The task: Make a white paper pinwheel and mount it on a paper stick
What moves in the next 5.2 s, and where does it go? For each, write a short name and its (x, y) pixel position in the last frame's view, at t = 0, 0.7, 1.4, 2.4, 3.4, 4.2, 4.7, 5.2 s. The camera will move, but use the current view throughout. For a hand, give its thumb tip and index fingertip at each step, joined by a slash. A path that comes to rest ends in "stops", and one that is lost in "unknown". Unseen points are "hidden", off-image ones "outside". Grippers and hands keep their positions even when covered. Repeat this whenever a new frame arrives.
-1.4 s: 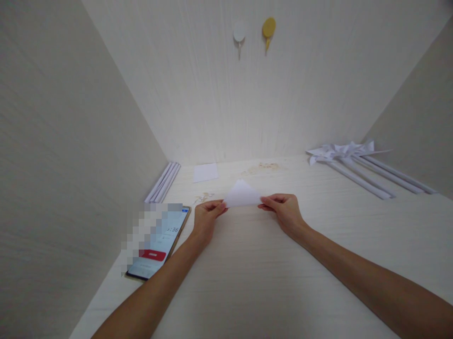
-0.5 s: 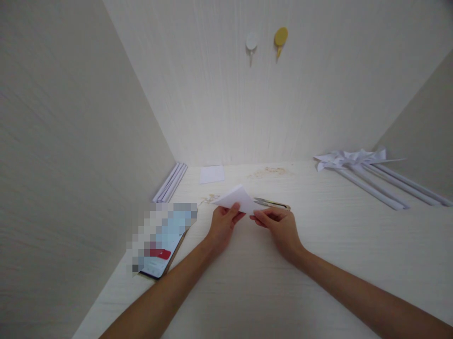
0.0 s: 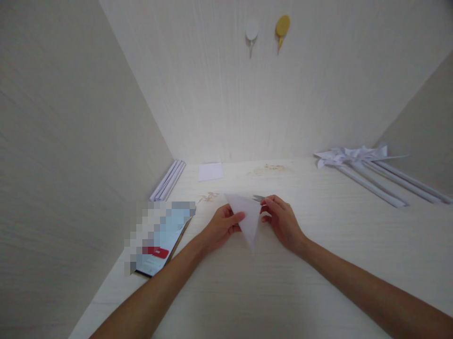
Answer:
white square paper sheet: (247, 216) (265, 251) (266, 252) (265, 250) (265, 251) (250, 208) (232, 211) (230, 212)
left hand: (248, 213)/(249, 208) (271, 251)/(268, 237) (271, 252)/(270, 238) (267, 246)/(265, 235) (268, 248)/(264, 239) (234, 200)/(232, 200) (218, 192)/(221, 196) (218, 190)/(221, 191)
right hand: (264, 199)/(263, 206) (256, 211)/(257, 213) (259, 214)/(261, 213) (259, 210)/(258, 212) (262, 212)/(264, 214) (271, 195)/(271, 200) (253, 217)/(258, 215) (253, 224)/(257, 222)

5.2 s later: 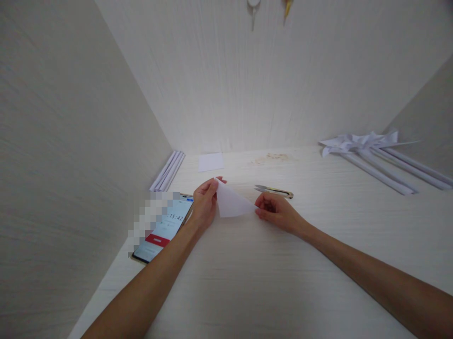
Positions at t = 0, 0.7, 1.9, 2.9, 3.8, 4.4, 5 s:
white square paper sheet: (231, 202) (231, 203) (231, 203) (230, 206) (233, 209) (237, 206) (249, 193)
left hand: (219, 180)/(221, 181) (218, 179)/(218, 179) (220, 179)/(219, 180) (217, 182)/(214, 184) (221, 184)/(224, 188) (236, 189)/(228, 182) (234, 180)/(231, 180)
right hand: (255, 213)/(259, 212) (255, 213)/(259, 212) (255, 214)/(258, 213) (255, 216)/(258, 215) (248, 214)/(251, 218) (252, 209)/(254, 216) (262, 185)/(260, 188)

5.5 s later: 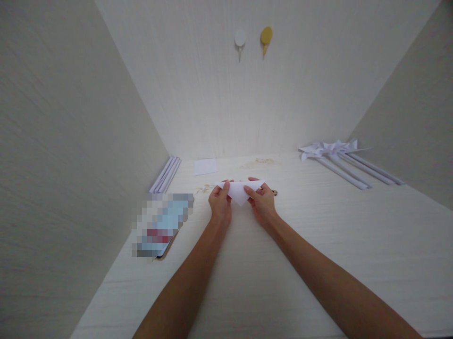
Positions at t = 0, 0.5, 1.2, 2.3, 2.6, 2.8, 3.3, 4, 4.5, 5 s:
left hand: (229, 182)/(228, 182) (232, 183)/(234, 182) (235, 183)/(236, 184) (230, 183)/(233, 183) (228, 183)/(232, 184) (225, 182)/(232, 184) (222, 181)/(230, 183) (223, 180)/(226, 186) (237, 185)/(231, 185) (231, 183)/(229, 186)
right hand: (246, 187)/(251, 180) (248, 183)/(250, 180) (251, 181)/(253, 181) (257, 180)/(255, 180) (257, 180)/(256, 180) (259, 179)/(255, 181) (258, 179)/(253, 182) (254, 179)/(251, 184) (245, 187)/(251, 186) (243, 189)/(249, 188)

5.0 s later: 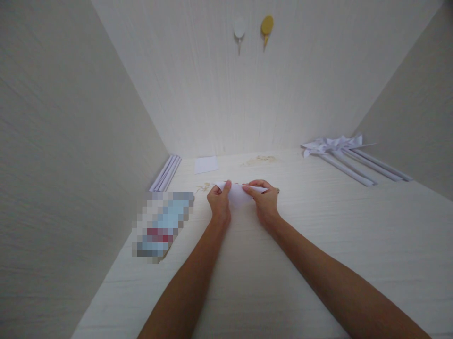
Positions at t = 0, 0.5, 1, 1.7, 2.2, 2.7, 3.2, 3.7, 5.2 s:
white square paper sheet: (239, 195) (240, 193) (239, 193) (237, 193) (234, 208) (231, 203) (222, 195) (229, 194) (261, 191)
left hand: (232, 180)/(230, 183) (228, 180)/(226, 183) (225, 180)/(225, 182) (218, 180)/(224, 182) (227, 181)/(230, 185) (223, 180)/(227, 186) (201, 179)/(206, 183) (215, 179)/(215, 187) (238, 187)/(239, 195)
right hand: (244, 186)/(250, 185) (246, 186)/(252, 185) (245, 186)/(251, 185) (244, 187)/(249, 186) (234, 200)/(236, 205) (237, 200)/(242, 208) (247, 194)/(251, 202) (246, 188)/(251, 191) (279, 172)/(282, 184)

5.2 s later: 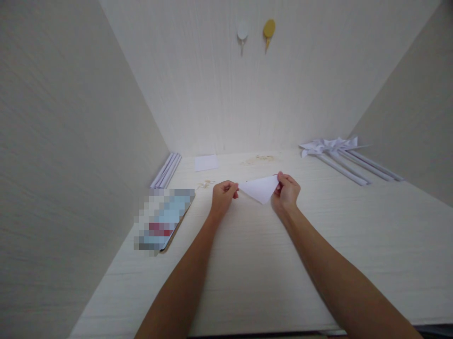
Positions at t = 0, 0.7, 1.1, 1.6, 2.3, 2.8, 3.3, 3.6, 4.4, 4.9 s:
white square paper sheet: (260, 188) (249, 180) (254, 188) (248, 185) (245, 183) (248, 182) (248, 181) (249, 182) (241, 183) (239, 184)
left hand: (238, 184)/(239, 192) (223, 178)/(225, 185) (229, 180)/(229, 189) (238, 181)/(235, 177) (233, 179)/(237, 179) (233, 181)/(237, 180) (230, 182)/(231, 180) (229, 181)/(226, 181) (222, 177)/(221, 175) (229, 177)/(230, 176)
right hand: (278, 170)/(281, 182) (261, 179)/(262, 173) (259, 181)/(260, 176) (254, 178)/(255, 179) (253, 178)/(252, 177) (254, 177)/(254, 177) (256, 176)/(256, 176) (256, 176)/(256, 176) (249, 183)/(249, 181) (251, 185)/(251, 181)

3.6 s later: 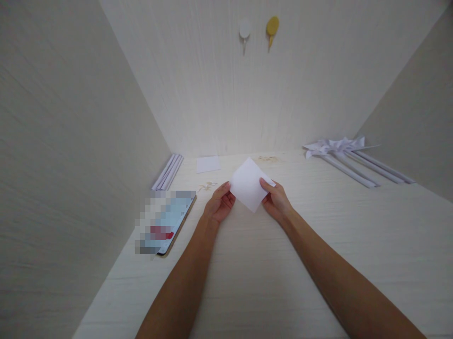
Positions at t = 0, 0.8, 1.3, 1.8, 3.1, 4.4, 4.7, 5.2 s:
white square paper sheet: (251, 185) (244, 186) (241, 187) (231, 184) (256, 187) (250, 173) (258, 176) (260, 175)
left hand: (230, 184)/(228, 183) (223, 180)/(223, 178) (231, 179)/(232, 178) (223, 177)/(223, 177) (235, 192)/(237, 184) (234, 183)/(232, 183) (242, 185)/(241, 185) (253, 197)/(247, 197)
right hand: (258, 179)/(259, 178) (252, 186)/(252, 184) (254, 188)/(253, 184) (265, 184)/(269, 181) (275, 182)/(271, 179) (269, 175)/(273, 171) (258, 180)/(260, 174) (261, 178)/(262, 174)

